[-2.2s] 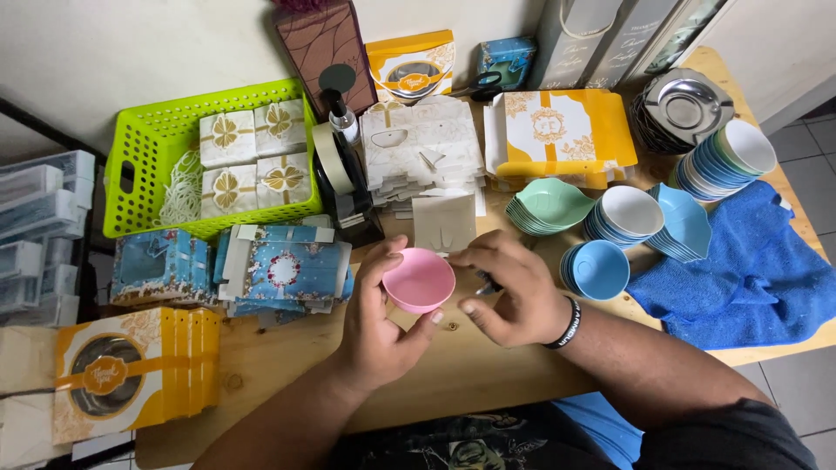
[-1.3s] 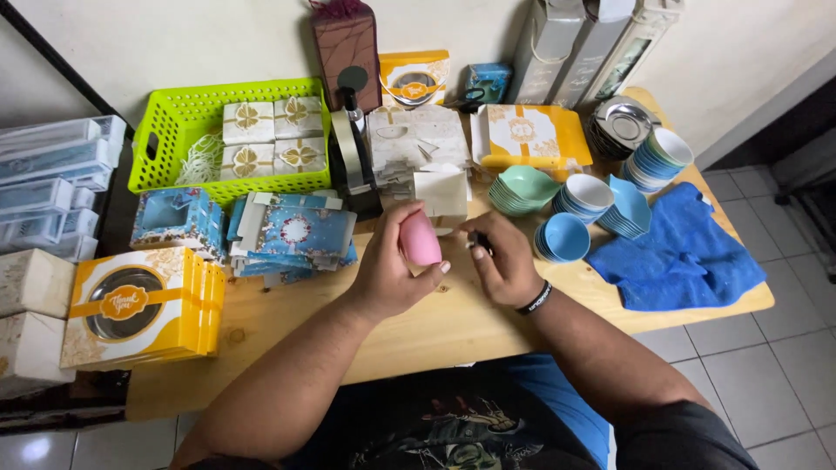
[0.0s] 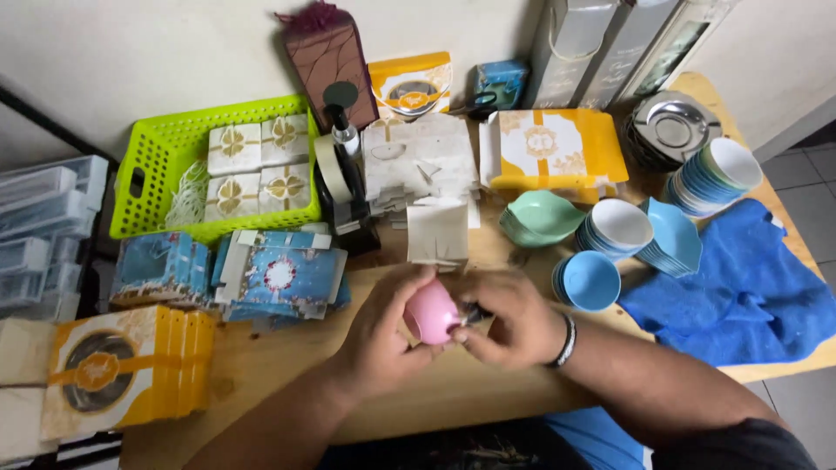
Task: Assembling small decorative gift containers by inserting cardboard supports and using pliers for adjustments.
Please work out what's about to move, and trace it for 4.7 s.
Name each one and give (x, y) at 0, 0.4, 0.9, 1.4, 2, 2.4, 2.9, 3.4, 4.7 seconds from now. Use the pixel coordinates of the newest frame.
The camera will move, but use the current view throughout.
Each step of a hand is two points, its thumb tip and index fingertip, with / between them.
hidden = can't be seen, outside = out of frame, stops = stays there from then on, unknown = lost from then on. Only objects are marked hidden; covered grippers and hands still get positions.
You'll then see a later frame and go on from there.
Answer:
small pink bowl: (432, 313) (425, 305) (415, 304) (397, 294) (372, 290) (376, 284) (408, 355) (410, 352) (415, 372)
black thread snips: (473, 315) (462, 310) (446, 333) (433, 350) (443, 340) (438, 357) (453, 339) (474, 340) (453, 370)
left hand: (452, 340)/(427, 274) (449, 340)/(420, 266) (434, 340)/(415, 268) (416, 332)/(400, 258) (359, 332)/(381, 253) (395, 321)/(376, 248) (432, 377)/(394, 323) (430, 376)/(393, 321) (429, 396)/(422, 336)
right hand: (454, 333)/(454, 308) (459, 328)/(451, 299) (465, 268)/(450, 282) (433, 348)/(433, 351) (441, 323)/(424, 331) (425, 346)/(426, 337) (473, 347)/(465, 324) (478, 352)/(478, 341) (449, 382)/(445, 362)

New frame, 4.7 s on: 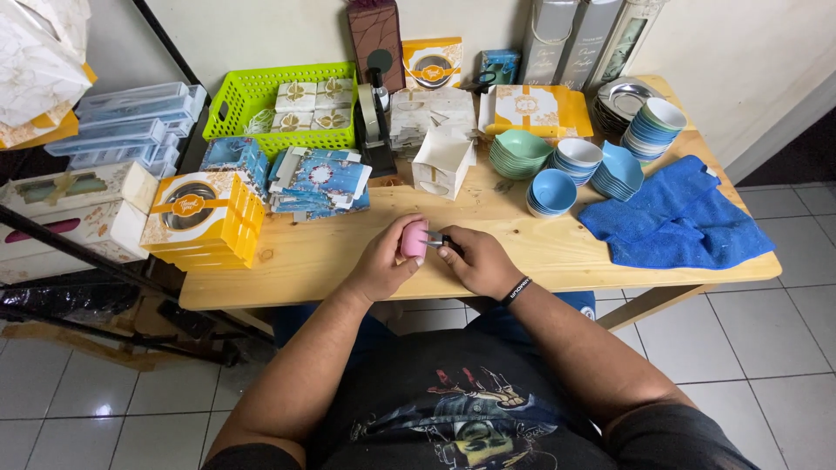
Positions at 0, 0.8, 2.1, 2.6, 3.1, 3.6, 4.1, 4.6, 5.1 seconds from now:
small pink bowl: (414, 239) (414, 240) (414, 243) (411, 239) (409, 237) (408, 237) (418, 204) (432, 120) (424, 104)
black thread snips: (443, 242) (442, 241) (443, 250) (439, 252) (441, 246) (454, 233) (463, 210) (472, 102) (458, 62)
left hand: (423, 257)/(422, 213) (421, 257)/(421, 213) (422, 246)/(416, 231) (415, 234)/(406, 234) (413, 233)/(401, 231) (412, 234)/(404, 221) (401, 189)/(412, 183) (449, 146)/(447, 107) (432, 126)/(429, 103)
right hand: (439, 246)/(437, 239) (441, 249)/(443, 247) (440, 255)/(445, 252) (436, 259)/(444, 251) (438, 254)/(445, 248) (452, 242)/(456, 239) (444, 215)/(441, 189) (451, 109)/(461, 118) (457, 54)/(438, 54)

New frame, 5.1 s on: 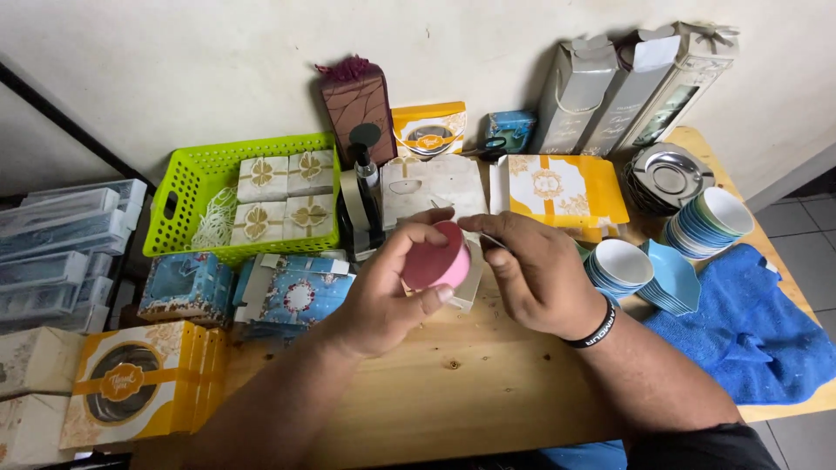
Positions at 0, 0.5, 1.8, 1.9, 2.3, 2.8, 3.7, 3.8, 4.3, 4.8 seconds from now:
small pink bowl: (436, 258) (423, 252) (427, 258) (427, 258) (430, 261) (429, 262) (430, 266) (430, 266) (431, 269) (430, 281)
black thread snips: (491, 242) (455, 252) (453, 249) (454, 249) (469, 263) (459, 256) (471, 264) (471, 264) (476, 261) (463, 264)
left hand: (450, 295)/(442, 254) (444, 270)/(436, 230) (453, 271)/(442, 243) (453, 270)/(442, 243) (456, 277)/(446, 243) (458, 279)/(449, 249) (459, 286)/(450, 258) (458, 287)/(450, 257) (453, 293)/(445, 252) (448, 307)/(444, 265)
right hand: (493, 243)/(458, 215) (465, 259)/(435, 215) (458, 248)/(432, 223) (456, 247)/(429, 222) (451, 254)/(429, 217) (457, 252)/(429, 226) (457, 264)/(435, 229) (456, 265)/(437, 228) (457, 261)/(437, 222) (463, 264)/(433, 234)

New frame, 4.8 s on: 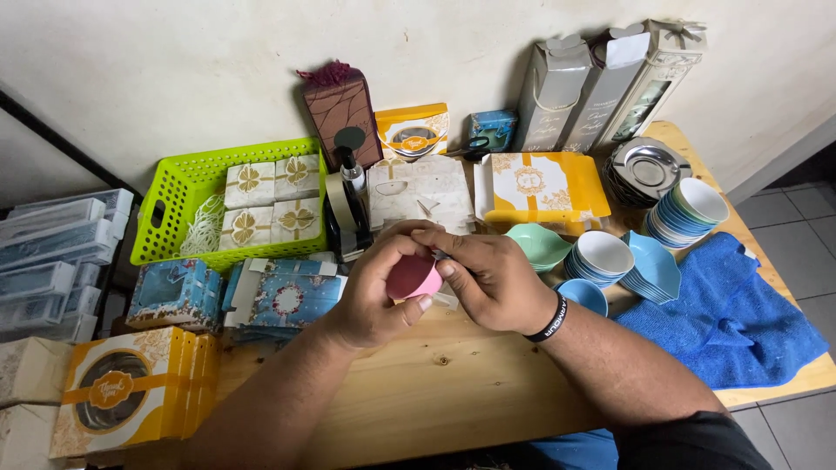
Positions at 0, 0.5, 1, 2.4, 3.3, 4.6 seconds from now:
small pink bowl: (414, 277) (417, 268) (419, 273) (415, 297) (415, 313) (414, 311)
black thread snips: (444, 257) (465, 262) (463, 270) (451, 279) (450, 290) (444, 285)
left hand: (432, 301)/(428, 260) (439, 305)/(413, 222) (436, 308)/(425, 224) (400, 319)/(416, 206) (393, 334)/(419, 219) (396, 334)/(424, 219)
right hand: (444, 258)/(414, 229) (428, 284)/(421, 213) (460, 283)/(423, 236) (439, 277)/(399, 254) (452, 294)/(413, 278) (439, 280)/(403, 276)

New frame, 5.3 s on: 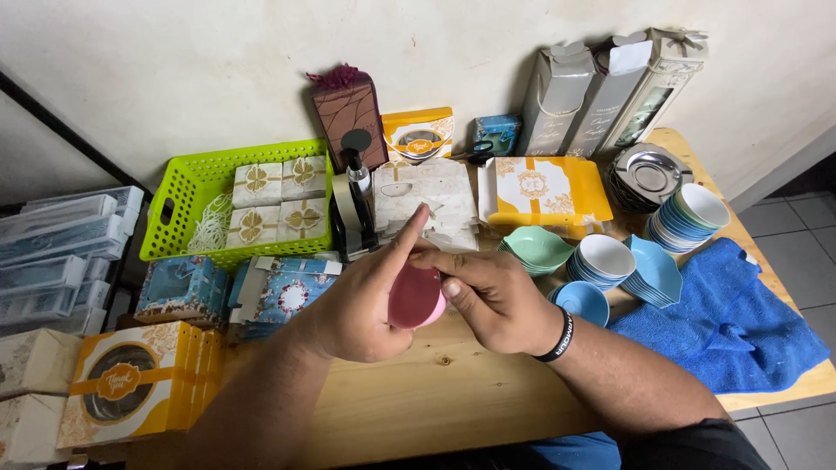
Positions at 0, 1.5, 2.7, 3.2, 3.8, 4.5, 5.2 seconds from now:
small pink bowl: (417, 295) (437, 281) (393, 354) (410, 388) (384, 368) (482, 251) (438, 274)
black thread snips: hidden (478, 278) (450, 319) (453, 346) (455, 363) (465, 355) (465, 355)
small white cardboard gift box: hidden hidden (443, 263) (443, 263) (443, 263) (439, 268) (437, 285)
left hand: (404, 319)/(423, 204) (430, 285)/(447, 248) (407, 381)/(384, 317) (430, 410)/(402, 352) (410, 387)/(372, 336) (426, 308)/(428, 270) (430, 319)/(411, 263)
right hand: (452, 272)/(410, 255) (463, 283)/(430, 220) (427, 341)/(410, 310) (447, 372)/(443, 354) (476, 381)/(457, 376) (494, 281)/(472, 275) (460, 305)/(448, 286)

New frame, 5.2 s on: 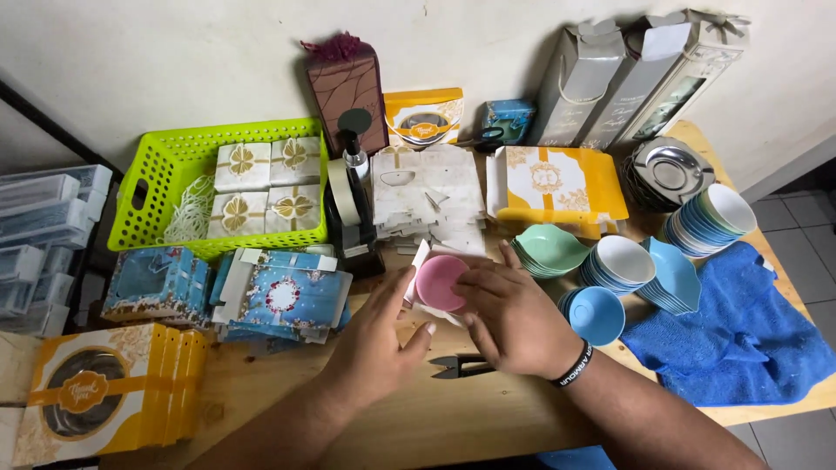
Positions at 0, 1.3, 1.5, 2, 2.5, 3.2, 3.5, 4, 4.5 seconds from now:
small white cardboard gift box: (436, 287) (441, 296) (446, 291) (446, 290) (445, 301) (436, 291) (433, 282) (440, 297) (440, 314)
left hand: (431, 329)/(412, 267) (437, 345)/(416, 281) (436, 342)/(429, 287) (437, 347)/(424, 295) (438, 355)/(435, 298) (433, 336)/(412, 289) (436, 335)/(383, 263) (428, 331)/(411, 290) (423, 324)/(410, 301)
right hand: (466, 317)/(452, 294) (469, 324)/(447, 301) (452, 324)/(446, 270) (462, 295)/(456, 272) (465, 301)/(442, 293) (448, 337)/(445, 287) (461, 307)/(460, 274) (462, 307)/(463, 261) (449, 332)/(443, 297)

